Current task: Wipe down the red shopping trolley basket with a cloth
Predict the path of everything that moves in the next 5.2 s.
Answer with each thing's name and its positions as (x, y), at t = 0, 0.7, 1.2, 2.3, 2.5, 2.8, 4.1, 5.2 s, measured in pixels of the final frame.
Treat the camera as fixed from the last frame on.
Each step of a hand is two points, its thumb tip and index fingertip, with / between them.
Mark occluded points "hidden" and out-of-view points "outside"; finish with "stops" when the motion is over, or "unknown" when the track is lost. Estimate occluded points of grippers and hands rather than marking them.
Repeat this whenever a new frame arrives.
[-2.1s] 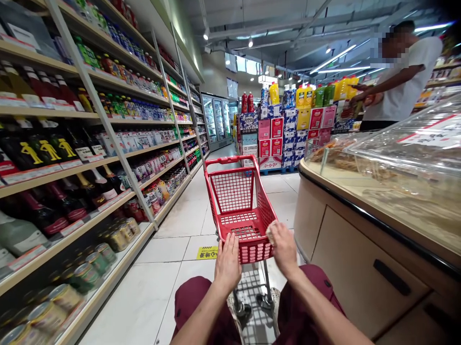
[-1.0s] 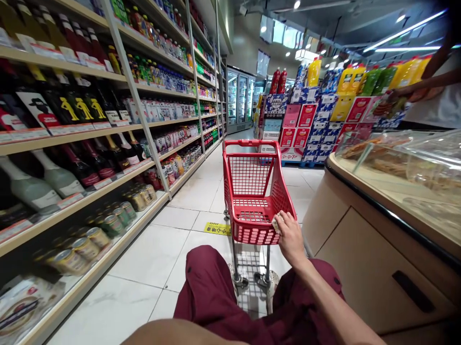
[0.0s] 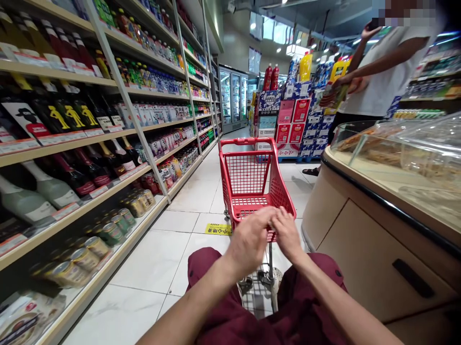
red shopping trolley: (254, 190) (255, 189) (255, 192) (262, 194) (257, 195) (256, 195) (257, 203) (257, 202)
small whitish cloth: (272, 224) (267, 220) (283, 217) (333, 219) (300, 215) (293, 213) (312, 217) (297, 211)
left hand: (254, 236)/(261, 215) (242, 233)/(248, 216) (245, 234)/(249, 217) (270, 215)/(272, 198) (263, 217)/(268, 199) (262, 220)/(266, 200) (241, 220)/(244, 199) (247, 219)/(249, 199)
right hand: (268, 225)/(263, 215) (276, 224)/(268, 214) (285, 223)/(277, 211) (332, 229)/(324, 211) (316, 222)/(305, 208) (306, 220)/(299, 207) (309, 221)/(301, 206) (296, 215)/(288, 203)

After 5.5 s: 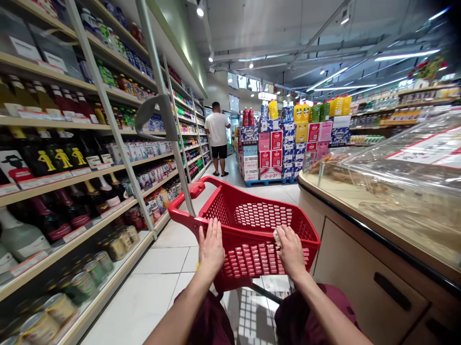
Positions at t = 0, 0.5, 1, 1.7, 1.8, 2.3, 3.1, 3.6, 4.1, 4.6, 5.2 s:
small whitish cloth: (277, 236) (232, 230) (237, 233) (303, 238) (284, 237) (298, 237) (286, 252) (261, 248) (239, 259) (223, 237) (193, 236)
left hand: (222, 245)/(221, 223) (193, 239)/(200, 219) (211, 242)/(216, 223) (249, 250)/(251, 230) (256, 252)/(258, 231) (262, 256)/(265, 235) (254, 264)/(256, 243) (241, 268)/(243, 246) (224, 268)/(227, 246) (205, 268)/(211, 245) (185, 270)/(185, 245)
right hand: (277, 241)/(267, 228) (236, 235)/(227, 222) (246, 237)/(237, 227) (302, 244)/(294, 229) (299, 244)/(290, 230) (302, 245)/(294, 230) (293, 267)/(283, 255) (267, 263)/(256, 255) (245, 264)/(234, 257) (229, 257)/(220, 252) (198, 250)/(191, 243)

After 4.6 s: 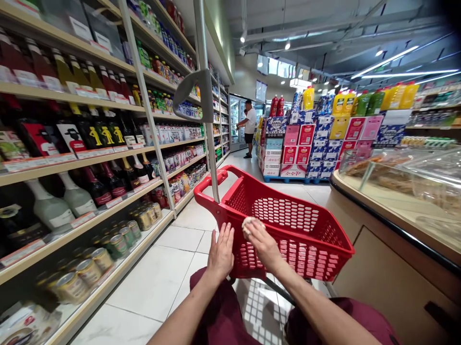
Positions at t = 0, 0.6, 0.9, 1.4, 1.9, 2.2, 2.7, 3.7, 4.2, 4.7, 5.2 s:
red shopping trolley: (272, 224) (275, 227) (275, 227) (274, 225) (273, 222) (271, 220) (271, 219) (271, 219) (269, 215) (271, 222) (273, 221)
small whitish cloth: (247, 225) (218, 218) (221, 232) (259, 223) (305, 233) (296, 232) (353, 246) (321, 263) (295, 234) (277, 261) (256, 225)
left hand: (227, 251)/(234, 230) (207, 248)/(209, 226) (208, 240)/(210, 218) (226, 226)/(230, 205) (252, 234)/(255, 214) (264, 239)/(269, 221) (285, 250)/(293, 230) (282, 258)/(290, 240) (271, 254)/(279, 236) (257, 255)/(264, 237) (243, 250)/(249, 230)
right hand: (253, 246)/(243, 239) (223, 232)/(216, 225) (223, 232)/(215, 226) (267, 227)/(257, 216) (301, 236)/(290, 223) (307, 240)/(298, 227) (346, 253)/(335, 235) (325, 268)/(314, 252) (302, 259)/(293, 247) (281, 259)/(270, 249) (264, 246)/(254, 236)

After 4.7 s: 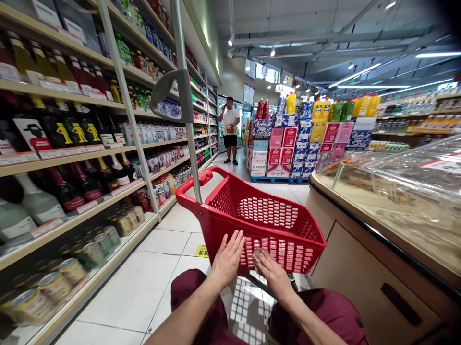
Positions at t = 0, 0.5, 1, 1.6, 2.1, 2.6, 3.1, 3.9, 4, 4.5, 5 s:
small whitish cloth: (257, 258) (238, 224) (221, 244) (205, 207) (237, 215) (264, 223) (312, 235) (302, 231) (305, 231) (269, 227) (272, 227)
left hand: (239, 253)/(246, 235) (225, 249)/(231, 230) (202, 249)/(206, 228) (196, 238)/(196, 215) (228, 230)/(232, 213) (244, 236)/(249, 218) (252, 242)/(257, 222) (245, 238)/(249, 219) (243, 237)/(246, 218) (241, 237)/(245, 217) (234, 236)/(237, 216)
right hand: (261, 256)/(251, 247) (245, 244)/(235, 235) (224, 242)/(214, 237) (207, 213)/(201, 204) (246, 225)/(239, 214) (272, 230)/(268, 219) (303, 239)/(295, 226) (300, 240)/(293, 225) (300, 239)/(293, 224) (284, 238)/(275, 225) (286, 241)/(276, 226)

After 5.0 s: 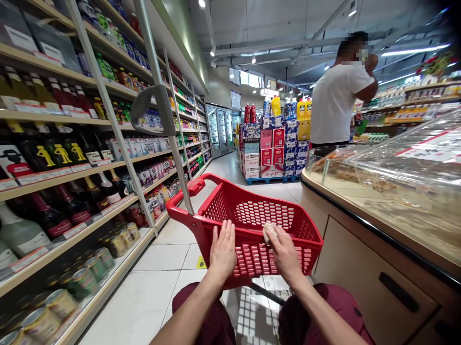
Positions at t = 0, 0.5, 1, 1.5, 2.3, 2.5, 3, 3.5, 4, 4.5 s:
red shopping trolley: (247, 229) (247, 229) (248, 230) (249, 231) (247, 228) (244, 223) (251, 218) (261, 217) (240, 220) (244, 224)
small whitish cloth: (268, 232) (281, 232) (262, 230) (241, 227) (282, 231) (264, 229) (320, 226) (289, 217) (299, 226) (309, 233)
left hand: (231, 246)/(232, 224) (216, 243)/(218, 220) (208, 244)/(208, 220) (186, 237)/(191, 215) (225, 244)/(229, 223) (239, 244)/(244, 225) (259, 237)/(261, 219) (265, 241)/(267, 217) (251, 242)/(255, 224) (253, 247)/(254, 226)
right hand: (283, 245)/(272, 231) (279, 241)/(270, 227) (262, 238)/(254, 226) (237, 233)/(230, 223) (276, 238)/(268, 227) (280, 238)/(271, 227) (308, 235)/(302, 223) (295, 230)/(287, 218) (310, 233)/(304, 224) (319, 235)/(312, 237)

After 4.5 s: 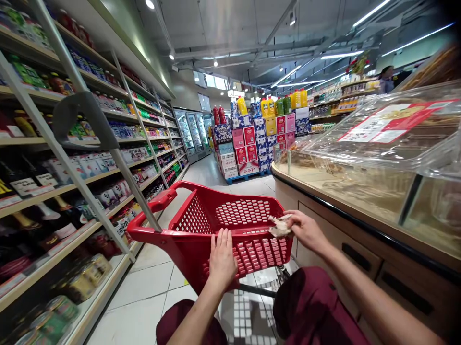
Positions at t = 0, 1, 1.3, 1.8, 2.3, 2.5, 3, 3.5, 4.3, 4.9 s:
small whitish cloth: (279, 227) (258, 229) (238, 234) (255, 234) (246, 242) (275, 223) (278, 227) (243, 233) (213, 238) (154, 243)
left hand: (232, 255)/(230, 232) (233, 256)/(232, 232) (233, 255)/(231, 232) (234, 255)/(233, 231) (248, 249)/(255, 241) (229, 247)/(235, 230) (225, 254)/(222, 232) (220, 256)/(219, 233) (173, 265)/(173, 238) (145, 277)/(144, 249)
right hand: (288, 227)/(282, 230) (273, 238)/(260, 229) (259, 241)/(247, 235) (265, 236)/(256, 221) (247, 246)/(248, 228) (276, 235)/(269, 221) (278, 237)/(267, 223) (257, 243)/(246, 230) (221, 246)/(208, 233) (171, 258)/(156, 256)

